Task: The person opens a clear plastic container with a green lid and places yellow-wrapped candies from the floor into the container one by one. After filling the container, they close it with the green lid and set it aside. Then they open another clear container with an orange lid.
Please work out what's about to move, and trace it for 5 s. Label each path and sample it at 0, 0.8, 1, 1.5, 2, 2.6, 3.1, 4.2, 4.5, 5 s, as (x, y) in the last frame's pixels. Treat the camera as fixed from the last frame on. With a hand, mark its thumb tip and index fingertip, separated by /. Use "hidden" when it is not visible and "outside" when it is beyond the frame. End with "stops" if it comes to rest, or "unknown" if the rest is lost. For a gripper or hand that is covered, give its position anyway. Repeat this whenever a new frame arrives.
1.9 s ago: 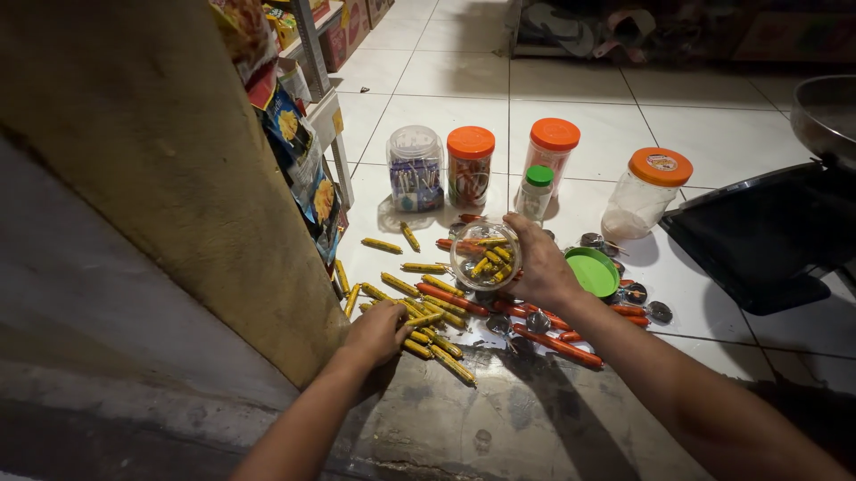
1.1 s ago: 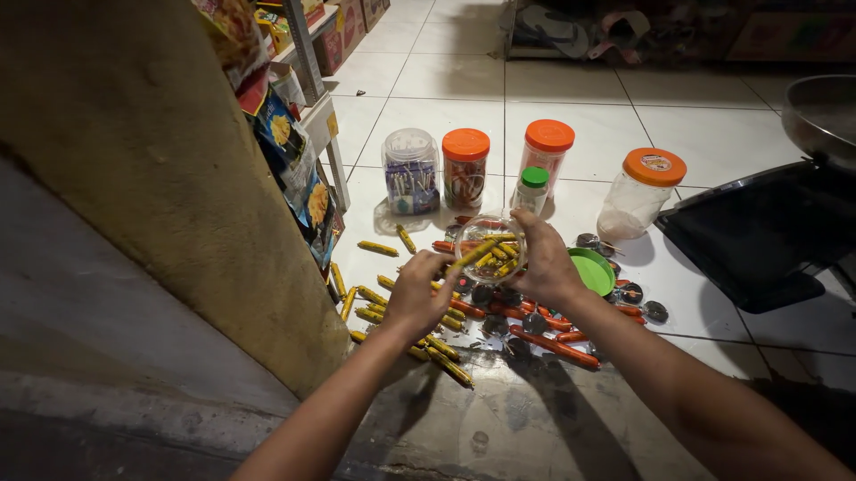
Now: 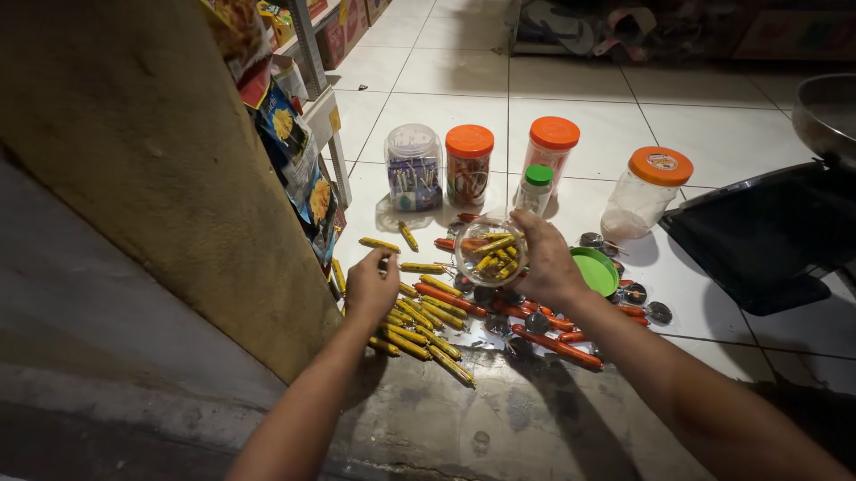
open clear plastic jar: (491, 251) (478, 222) (475, 223) (493, 203) (520, 200) (503, 226) (501, 227) (488, 233) (497, 222) (518, 212)
yellow-wrapped candy stick: (379, 244) (379, 244) (377, 236) (407, 203) (462, 194) hidden hidden hidden hidden hidden
yellow-wrapped candy stick: (408, 237) (408, 237) (408, 237) (408, 237) (408, 237) (408, 237) (408, 237) (415, 225) (431, 197) (496, 199)
left hand: (394, 256)/(392, 254) (405, 249)/(398, 236) (401, 247)/(391, 241) (394, 214)/(399, 215) (455, 206)/(451, 198) (502, 247)/(497, 232) (465, 207)/(466, 219) (414, 233)/(409, 229) (416, 206)/(415, 207) (476, 206)/(473, 204)
right hand: (498, 283)/(516, 212) (482, 255)/(499, 187) (483, 255)/(494, 189) (493, 235)/(516, 170) (515, 237)/(550, 165) (500, 259)/(525, 190) (501, 268)/(528, 190) (495, 266)/(505, 200) (494, 254)/(518, 188) (515, 241)/(546, 177)

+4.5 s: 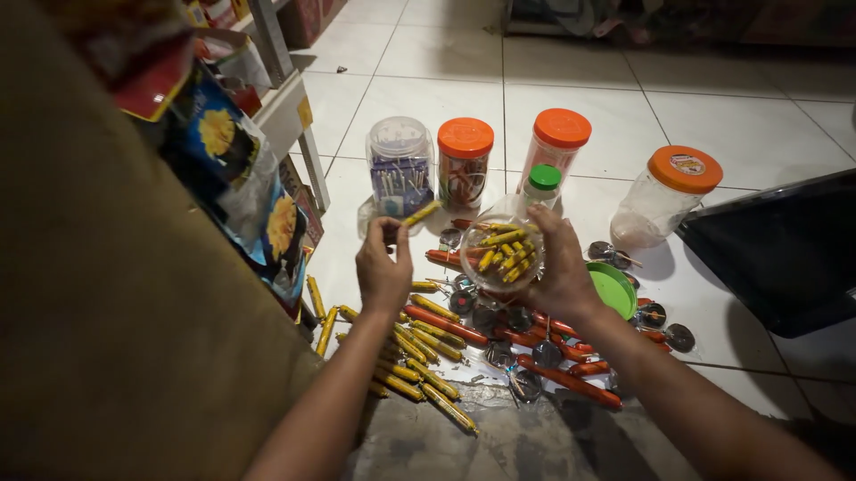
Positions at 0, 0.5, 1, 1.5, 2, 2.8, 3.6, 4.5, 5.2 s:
open clear plastic jar: (502, 251) (530, 245) (512, 273) (495, 265) (467, 268) (464, 275) (513, 252) (512, 267) (499, 266)
yellow-wrapped candy stick: (420, 215) (505, 233) hidden hidden hidden hidden hidden hidden hidden
yellow-wrapped candy stick: (316, 298) (316, 298) (316, 298) (316, 298) (316, 298) (355, 283) (476, 225) hidden hidden
left hand: (402, 228)/(400, 229) (480, 247)/(476, 241) (517, 278)/(519, 260) (373, 247)/(375, 250) (364, 292)/(332, 293) (356, 308)/(357, 294) (463, 251)/(467, 240) (483, 250)/(483, 248) (398, 295)/(397, 277)
right hand: (498, 288)/(530, 211) (526, 278)/(569, 203) (508, 313)/(537, 227) (496, 314)/(529, 218) (478, 312)/(494, 225) (482, 312)/(488, 231) (516, 293)/(549, 213) (511, 310)/(545, 225) (510, 298)/(527, 222)

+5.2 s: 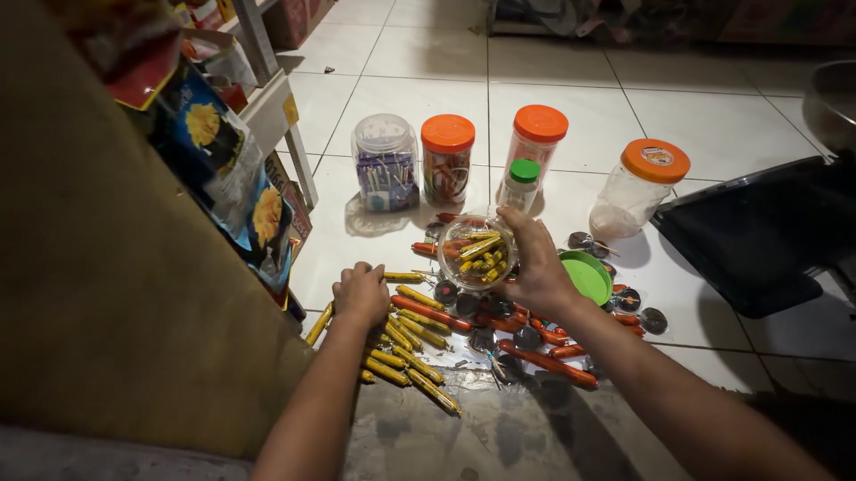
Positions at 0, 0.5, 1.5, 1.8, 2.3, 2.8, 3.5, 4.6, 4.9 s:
open clear plastic jar: (476, 251) (480, 243) (488, 258) (492, 258) (491, 258) (486, 255) (494, 246) (483, 258) (480, 262)
yellow-wrapped candy stick: (403, 277) (398, 238) hidden hidden hidden hidden hidden hidden hidden
yellow-wrapped candy stick: (419, 297) (419, 297) (419, 297) (419, 297) (419, 297) (429, 303) (427, 244) (471, 246) hidden
left hand: (383, 285)/(382, 268) (386, 253)/(382, 255) (495, 258)/(491, 241) (453, 240)/(453, 234) (405, 298)/(392, 286) (412, 299)/(402, 298) (393, 252)/(397, 252) (397, 266)/(395, 259) (368, 302)/(371, 283)
right hand: (487, 282)/(501, 208) (481, 278)/(505, 202) (495, 294)/(512, 213) (497, 295)/(523, 211) (499, 293)/(518, 216) (496, 290)/(513, 214) (497, 287)/(523, 208) (498, 298)/(511, 216) (496, 301)/(507, 221)

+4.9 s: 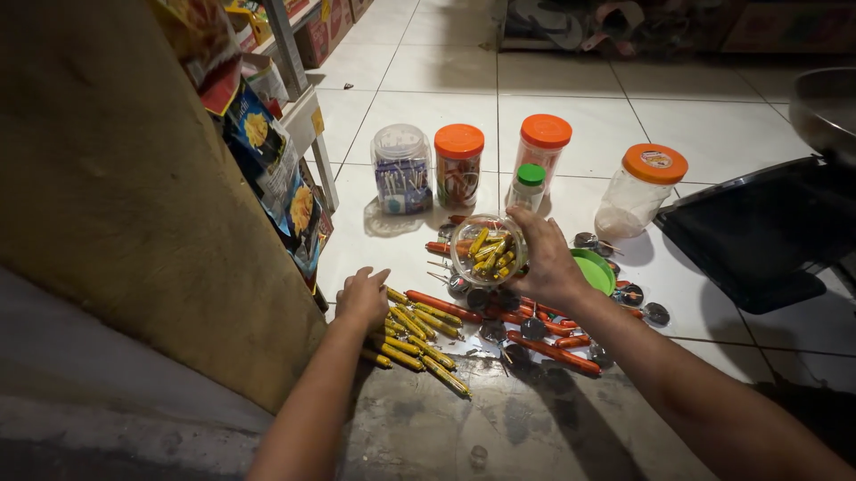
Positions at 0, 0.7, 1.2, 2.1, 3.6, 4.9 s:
open clear plastic jar: (487, 250) (485, 251) (492, 248) (493, 253) (508, 253) (519, 246)
yellow-wrapped candy stick: (393, 294) (393, 281) (430, 254) hidden hidden hidden
yellow-wrapped candy stick: (439, 314) (439, 314) (439, 314) hidden (449, 318) (512, 245)
left hand: (384, 291)/(387, 274) (387, 290)/(383, 281) (422, 265)/(419, 251) (492, 253)/(504, 239) (436, 315)/(430, 305) (515, 259)/(518, 242)
right hand: (501, 285)/(510, 212) (495, 286)/(506, 213) (500, 283)/(515, 208) (498, 285)/(507, 213) (520, 289)/(534, 216) (526, 283)/(541, 210)

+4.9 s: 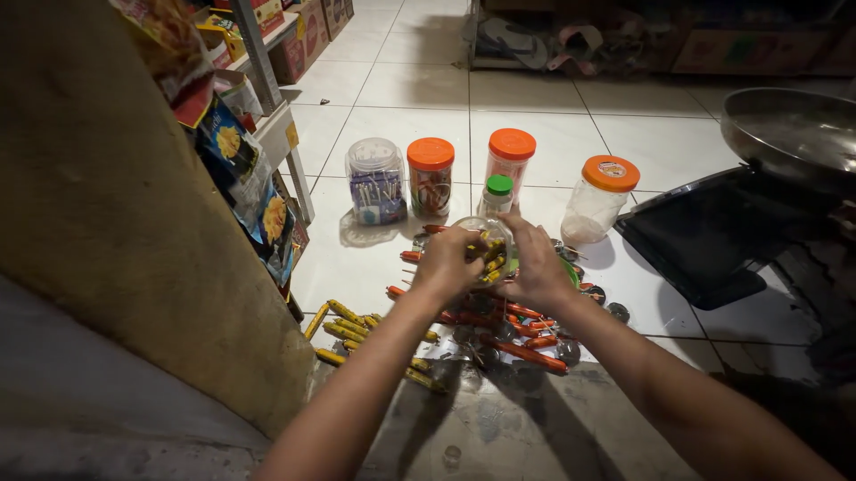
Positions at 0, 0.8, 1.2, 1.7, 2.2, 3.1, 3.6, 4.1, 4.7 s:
open clear plastic jar: (483, 250) (473, 247) (472, 249) (485, 248) (487, 248) (470, 263) (459, 259) (460, 259) (472, 253)
yellow-wrapped candy stick: (415, 332) (415, 332) (415, 332) (423, 317) (421, 255) hidden hidden hidden hidden
yellow-wrapped candy stick: hidden hidden hidden hidden (385, 329) (385, 329) (385, 329) (388, 331) (402, 269)
left hand: (480, 262)/(482, 246) (420, 297)/(424, 288) (403, 336)/(401, 327) (415, 324)/(410, 313) (396, 265)/(407, 263) (469, 268)/(471, 251) (427, 258)/(422, 261) (397, 326)/(369, 317) (393, 257)/(387, 262)
right hand: (491, 285)/(502, 215) (474, 290)/(498, 213) (475, 294)/(493, 214) (488, 291)/(510, 217) (491, 286)/(509, 214) (482, 295)/(485, 227) (473, 297)/(480, 224) (474, 298)/(483, 225) (484, 292)/(497, 221)

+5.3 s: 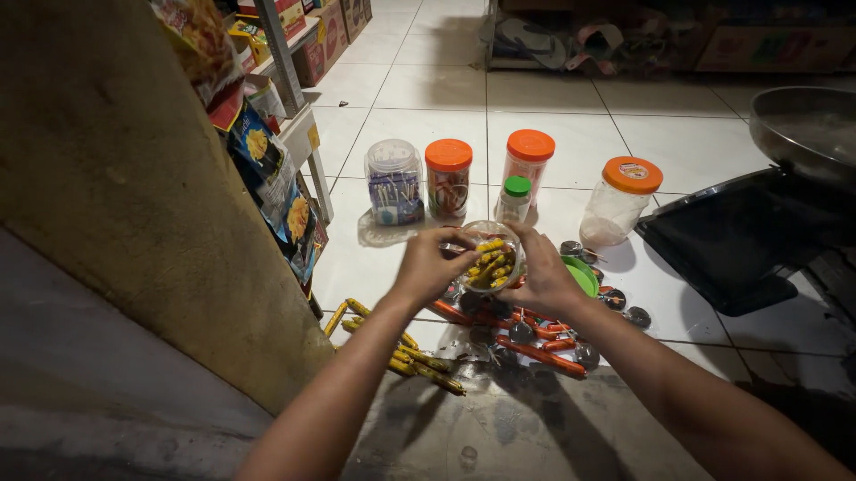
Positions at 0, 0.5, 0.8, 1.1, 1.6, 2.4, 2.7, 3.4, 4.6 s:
open clear plastic jar: (490, 257) (484, 260) (477, 259) (477, 260) (481, 262) (477, 258) (483, 260) (480, 260) (438, 255)
yellow-wrapped candy stick: (398, 333) (398, 333) (398, 333) (398, 333) (404, 332) (433, 240) (467, 248) hidden hidden
left hand: (476, 257)/(475, 245) (483, 265)/(498, 250) (426, 248)/(431, 251) (413, 327)/(396, 313) (419, 335)/(395, 318) (416, 235)/(409, 239) (473, 248)/(462, 245) (494, 263)/(500, 243) (352, 317)/(341, 306)
right hand: (497, 296)/(508, 225) (498, 295)/(502, 226) (492, 297)/(501, 225) (492, 300)/(500, 227) (492, 303)/(502, 229) (488, 299)/(499, 227) (491, 298)/(501, 226) (487, 296)/(500, 226) (451, 294)/(458, 220)

